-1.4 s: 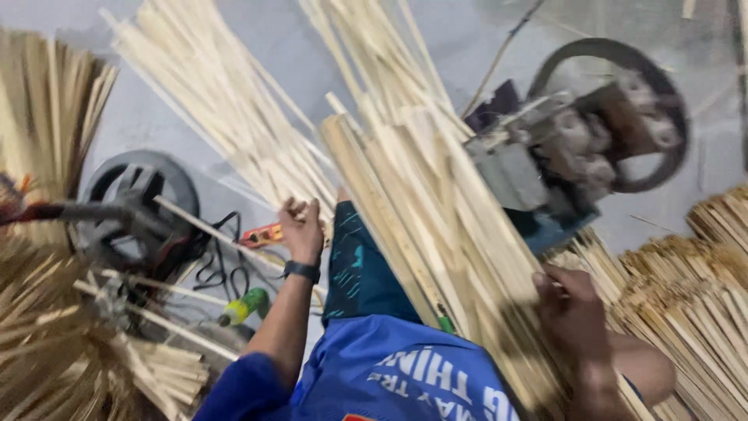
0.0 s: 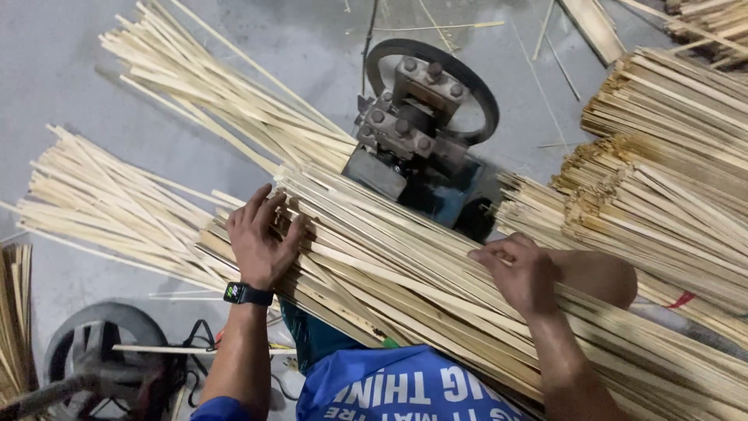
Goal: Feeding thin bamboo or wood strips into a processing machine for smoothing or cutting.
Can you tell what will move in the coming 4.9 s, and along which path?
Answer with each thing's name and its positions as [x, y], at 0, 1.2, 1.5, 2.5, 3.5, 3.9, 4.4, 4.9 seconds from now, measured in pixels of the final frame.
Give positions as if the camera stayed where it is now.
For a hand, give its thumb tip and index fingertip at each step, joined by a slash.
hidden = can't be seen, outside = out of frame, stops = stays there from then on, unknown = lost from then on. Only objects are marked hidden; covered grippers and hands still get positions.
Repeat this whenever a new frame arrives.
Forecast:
bunch of thin bamboo strips: hidden hidden hidden hidden [263, 59] [283, 44] [274, 47] [243, 40]
thin bamboo strip: hidden [430, 168] [297, 80] hidden hidden hidden hidden hidden
thin bamboo strip: hidden hidden [610, 282] [429, 159] hidden hidden hidden hidden
thin bamboo strip: hidden hidden hidden hidden [526, 220] [423, 160] [232, 39] [224, 34]
thin bamboo strip: hidden hidden hidden hidden hidden hidden [526, 289] [613, 297]
left hand: [301, 220]/[282, 196] [311, 77]/[321, 74] [309, 75]/[318, 73] [292, 66]/[310, 71] [268, 57]/[290, 76] [296, 61]/[311, 71] [286, 62]/[302, 70] [253, 56]/[277, 61]
right hand: [478, 256]/[488, 251] [479, 251]/[483, 245] [596, 281]/[598, 283] [489, 255]/[491, 249] [499, 243]/[505, 229] [489, 253]/[493, 244] [494, 286]/[508, 272] [642, 315]/[633, 302]

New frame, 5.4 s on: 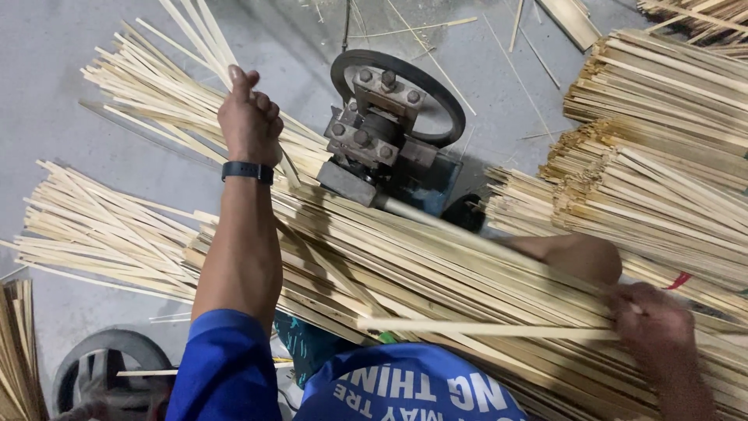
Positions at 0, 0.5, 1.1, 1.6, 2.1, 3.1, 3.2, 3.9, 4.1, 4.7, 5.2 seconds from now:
bunch of thin bamboo strips: [222, 56] [254, 71] [259, 68] [234, 63] [249, 79] [243, 64] [216, 61] [238, 75] [250, 76] [225, 68] [237, 75]
thin bamboo strip: [584, 287] [575, 247] [307, 118] [181, 61] hidden hidden hidden hidden hidden hidden hidden
thin bamboo strip: [584, 333] [597, 346] [619, 300] [556, 230] [500, 218] [193, 60] [202, 68] hidden hidden hidden hidden
thin bamboo strip: hidden hidden hidden hidden hidden [579, 246] [538, 238] [316, 123] [241, 77] hidden hidden
thin bamboo strip: hidden hidden hidden hidden hidden hidden hidden hidden hidden [539, 271] [616, 269]
left hand: [231, 69]/[258, 79] [286, 87]/[288, 100] [274, 87]/[292, 97] [249, 82]/[269, 92] [268, 84]/[281, 105] [259, 82]/[279, 92] [240, 76]/[261, 86] [273, 81]/[277, 98] [282, 87]/[286, 100] [253, 74]/[272, 80] [262, 77]/[273, 96]
right hand: [616, 298]/[613, 295] [577, 256]/[574, 253] [554, 295]/[552, 295] [540, 218]/[549, 235] [465, 226]/[467, 217] [571, 250]/[574, 246] [517, 241]/[522, 233] [459, 249]/[469, 231] [464, 268]/[478, 251] [525, 277]/[524, 260] [604, 284]/[608, 257]

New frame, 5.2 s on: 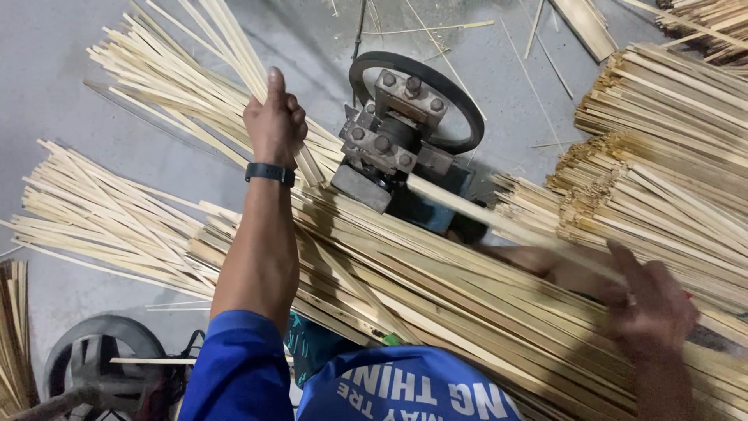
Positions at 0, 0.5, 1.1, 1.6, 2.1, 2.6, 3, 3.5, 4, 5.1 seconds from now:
bunch of thin bamboo strips: [245, 64] [271, 73] [276, 73] [236, 60] [230, 70] [271, 66] [269, 65] [218, 56] [251, 71] [224, 63]
thin bamboo strip: [614, 277] [554, 246] [344, 126] [203, 49] hidden hidden hidden hidden hidden hidden
thin bamboo strip: hidden hidden hidden [586, 289] [626, 285] [450, 195] [320, 115] hidden hidden hidden
thin bamboo strip: hidden hidden hidden hidden hidden hidden hidden [628, 287] [529, 236] [195, 45]
left hand: [271, 68]/[281, 88] [314, 88]/[310, 96] [303, 76]/[309, 91] [256, 60]/[273, 73] [262, 72]/[268, 96] [302, 83]/[306, 97] [299, 82]/[303, 95] [242, 61]/[264, 75] [291, 83]/[292, 96] [255, 71]/[265, 86]
right hand: [601, 292]/[607, 265] [533, 250]/[538, 229] [496, 270]/[504, 264] [576, 282]/[571, 272] [640, 297]/[640, 291] [493, 271]/[497, 261] [516, 285]/[517, 276] [662, 297]/[659, 298] [550, 264]/[554, 261] [589, 261]/[596, 267]

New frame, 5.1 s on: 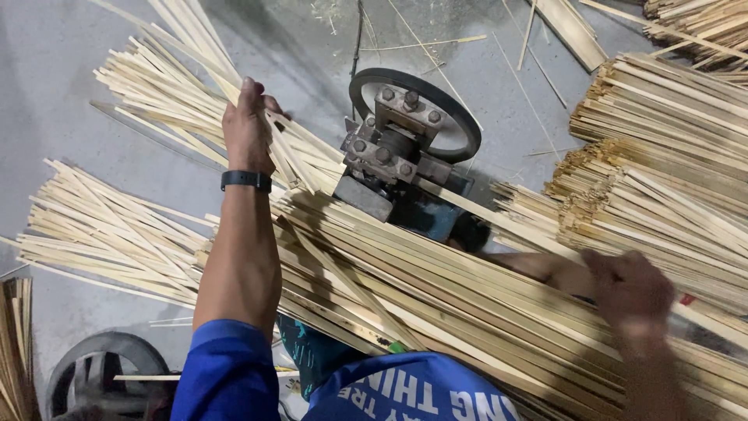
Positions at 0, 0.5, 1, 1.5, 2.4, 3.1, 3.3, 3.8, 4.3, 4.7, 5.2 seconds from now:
bunch of thin bamboo strips: [222, 72] [246, 74] [259, 72] [222, 66] [245, 74] [224, 73] [241, 73] [242, 68] [218, 72] [252, 67] [258, 66]
thin bamboo strip: [596, 264] [418, 177] [224, 57] hidden hidden hidden hidden hidden hidden hidden hidden
thin bamboo strip: hidden hidden [602, 294] [571, 258] [265, 89] hidden hidden hidden hidden hidden hidden
thin bamboo strip: hidden hidden hidden hidden [584, 282] [524, 234] [419, 184] [195, 55] hidden hidden hidden
thin bamboo strip: hidden hidden hidden hidden hidden hidden hidden [600, 281] [576, 259] [336, 136] [202, 50]
left hand: [252, 80]/[262, 94] [290, 92]/[291, 106] [292, 86]/[292, 97] [259, 82]/[266, 95] [292, 89]/[288, 97] [269, 91]/[271, 106] [288, 93]/[283, 99] [283, 89]/[282, 95] [258, 86]/[260, 103] [294, 102]/[291, 105] [296, 93]/[293, 98]
right hand: [586, 259]/[593, 265] [489, 271]/[492, 265] [574, 283]/[569, 277] [549, 257]/[554, 247] [591, 283]/[590, 284] [498, 254]/[503, 245] [484, 269]/[486, 264] [609, 282]/[611, 279] [539, 253]/[539, 244] [486, 269]/[488, 262] [538, 294]/[535, 273]

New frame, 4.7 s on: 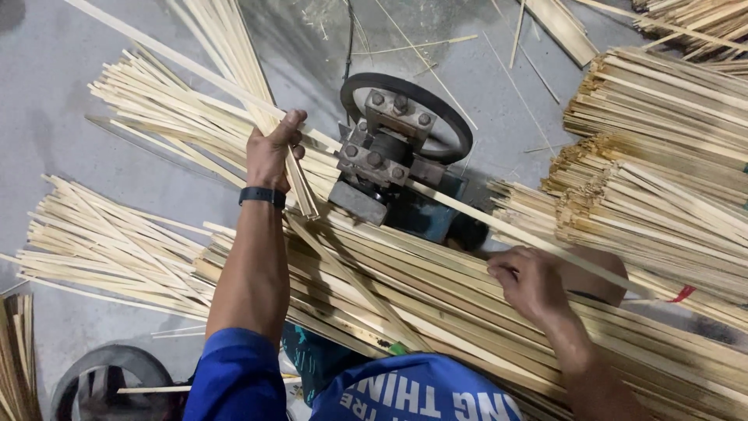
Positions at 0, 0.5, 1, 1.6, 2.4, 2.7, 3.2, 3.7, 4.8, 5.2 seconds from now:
bunch of thin bamboo strips: [249, 82] [255, 80] [230, 80] [253, 85] [246, 82] [206, 79] [237, 89] [251, 89] [153, 267] [105, 260]
thin bamboo strip: [333, 145] [200, 68] hidden hidden hidden hidden hidden hidden hidden hidden
thin bamboo strip: hidden [553, 292] [642, 269] [527, 239] [185, 68] [169, 75] hidden hidden hidden hidden
thin bamboo strip: hidden hidden hidden hidden [658, 293] [601, 264] [442, 196] [263, 104] hidden hidden
left hand: [291, 114]/[288, 116] [292, 106]/[290, 110] [266, 93]/[269, 106] [301, 122]/[291, 123] [287, 108]/[286, 113] [256, 100]/[257, 107] [291, 120]/[275, 118] [300, 116]/[286, 110] [214, 275]/[186, 304] [181, 242]/[159, 245]
right hand: [488, 273]/[490, 265] [540, 296]/[536, 275] [666, 286]/[666, 280] [558, 261]/[551, 255] [652, 290]/[645, 289] [588, 255]/[591, 261] [500, 264]/[504, 258] [491, 285]/[497, 276] [531, 267]/[530, 259] [655, 284]/[656, 274]

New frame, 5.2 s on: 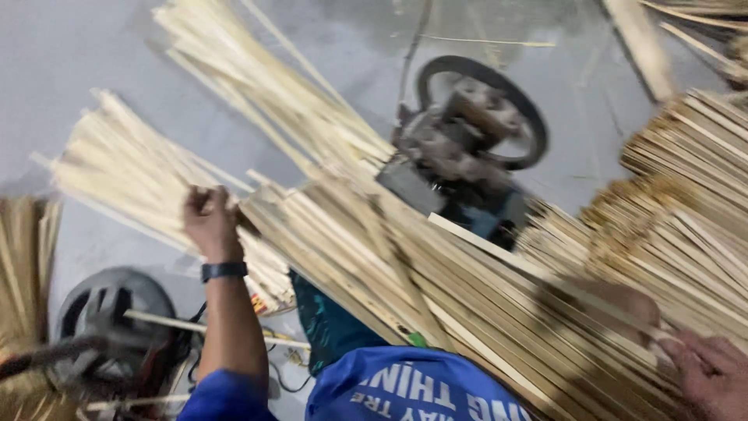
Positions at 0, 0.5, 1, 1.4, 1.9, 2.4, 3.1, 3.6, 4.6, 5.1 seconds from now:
bunch of thin bamboo strips: hidden hidden hidden hidden hidden hidden [326, 41] [369, 55] [351, 50] [341, 60]
thin bamboo strip: [631, 322] [618, 301] [485, 180] [325, 36] [346, 47] [371, 57] hidden hidden hidden hidden
thin bamboo strip: hidden hidden hidden [650, 309] [565, 250] [371, 88] hidden hidden hidden hidden
thin bamboo strip: hidden hidden hidden hidden hidden hidden [661, 354] [612, 288] [309, 32] hidden
thin bamboo strip: hidden hidden hidden hidden hidden hidden hidden hidden [658, 322] [580, 266]
left hand: [230, 188]/[207, 186] [381, 105]/[371, 100] [392, 85]/[397, 86] [380, 79]/[385, 75] [372, 79]/[374, 88] [382, 84]/[394, 89] [344, 76]/[364, 76] [389, 81]/[393, 95] [364, 74]/[377, 84] [368, 80]/[374, 100]
right hand: [689, 350]/[692, 340] [585, 308]/[593, 296] [553, 293]/[553, 290] [615, 285]/[613, 288] [526, 257]/[529, 250] [522, 283]/[526, 270] [658, 352]/[665, 356] [563, 291]/[572, 278] [622, 304]/[622, 302] [547, 273]/[552, 270]

